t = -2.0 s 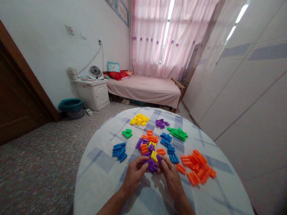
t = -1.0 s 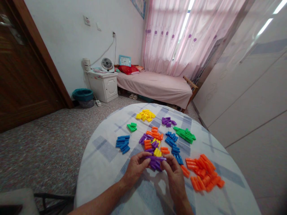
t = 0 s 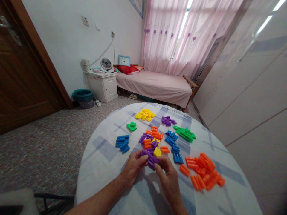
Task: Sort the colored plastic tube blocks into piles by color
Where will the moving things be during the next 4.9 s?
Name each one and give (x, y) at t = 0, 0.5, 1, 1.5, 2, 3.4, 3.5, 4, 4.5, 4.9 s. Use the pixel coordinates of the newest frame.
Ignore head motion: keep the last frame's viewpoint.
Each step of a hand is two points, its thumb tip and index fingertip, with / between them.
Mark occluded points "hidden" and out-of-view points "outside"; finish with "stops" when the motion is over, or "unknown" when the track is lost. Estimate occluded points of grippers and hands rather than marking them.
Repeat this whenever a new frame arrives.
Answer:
purple tube block: (151, 157) (150, 157) (149, 155) (151, 157) (151, 157) (172, 149) (174, 144) (169, 124) stops
purple tube block: hidden hidden hidden hidden hidden (153, 136) (153, 136) (153, 136) (153, 137) (169, 133)
left hand: (148, 156)/(149, 154) (150, 157)/(151, 160) (148, 154)/(150, 157) (150, 157)/(153, 160) (150, 155)/(152, 160) (148, 134)/(150, 132) (146, 132)/(150, 132) (143, 130)/(148, 131) stops
right hand: (155, 163)/(156, 161) (154, 164)/(152, 162) (155, 164)/(155, 158) (156, 164)/(152, 164) (154, 164)/(154, 159) (175, 154)/(173, 154) (177, 148)/(175, 149) (172, 122)/(172, 122) (159, 150)/(154, 141) (168, 136)/(168, 132)

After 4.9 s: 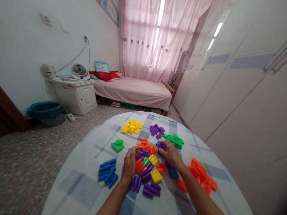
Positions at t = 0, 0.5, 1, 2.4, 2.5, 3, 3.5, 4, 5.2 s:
purple tube block: (161, 145) (159, 135) hidden hidden hidden hidden hidden hidden hidden
purple tube block: (139, 157) (139, 157) (139, 157) (139, 157) (139, 157) (140, 159) (159, 130) (156, 133) hidden
right hand: (160, 149)/(159, 143) (160, 138)/(159, 139) (149, 150)/(148, 150) (146, 157)/(143, 156) (145, 162)/(140, 157) (144, 163)/(141, 161) (159, 132)/(159, 131) (155, 135)/(157, 136) (169, 160)/(167, 156)

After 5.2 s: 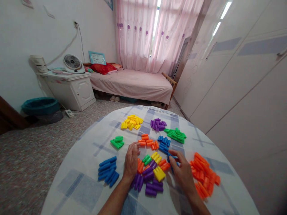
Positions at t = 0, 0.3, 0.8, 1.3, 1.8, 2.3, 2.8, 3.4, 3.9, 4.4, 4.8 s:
purple tube block: (148, 171) (148, 171) (148, 171) (148, 173) (145, 168) (145, 165) (150, 127) (153, 131) stops
purple tube block: (153, 164) (153, 164) (153, 164) (153, 164) (153, 164) (153, 164) (153, 164) (153, 164) (154, 164) (153, 161) (149, 126)
left hand: (135, 145)/(141, 144) (136, 145)/(141, 145) (143, 152)/(146, 153) (148, 179)/(149, 170) (146, 174)/(144, 165) (146, 171)/(143, 161) (152, 129)/(151, 127) (149, 141)/(151, 139) (153, 168)/(156, 165) (149, 165)/(154, 160) (147, 129)/(148, 124)
right hand: (172, 156)/(170, 152) (169, 166)/(166, 160) (167, 164)/(163, 161) (163, 166)/(160, 162) (163, 166)/(159, 162) (162, 168)/(159, 160) (161, 168)/(158, 161) (164, 165)/(161, 159) (167, 164)/(162, 158) (163, 168)/(161, 157) (163, 168)/(161, 158)

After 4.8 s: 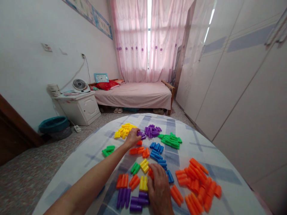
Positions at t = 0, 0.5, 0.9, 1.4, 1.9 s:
purple tube block: (140, 133) (143, 132) (141, 127) (145, 124) (141, 124)
left hand: (139, 136)/(140, 131) (143, 137)/(144, 132) (142, 129)/(142, 127) (146, 126)/(146, 125) (139, 171)/(144, 167)
right hand: (152, 177)/(149, 166) (152, 179)/(149, 168) (151, 179)/(149, 168) (151, 178)/(148, 168) (159, 172)/(155, 163)

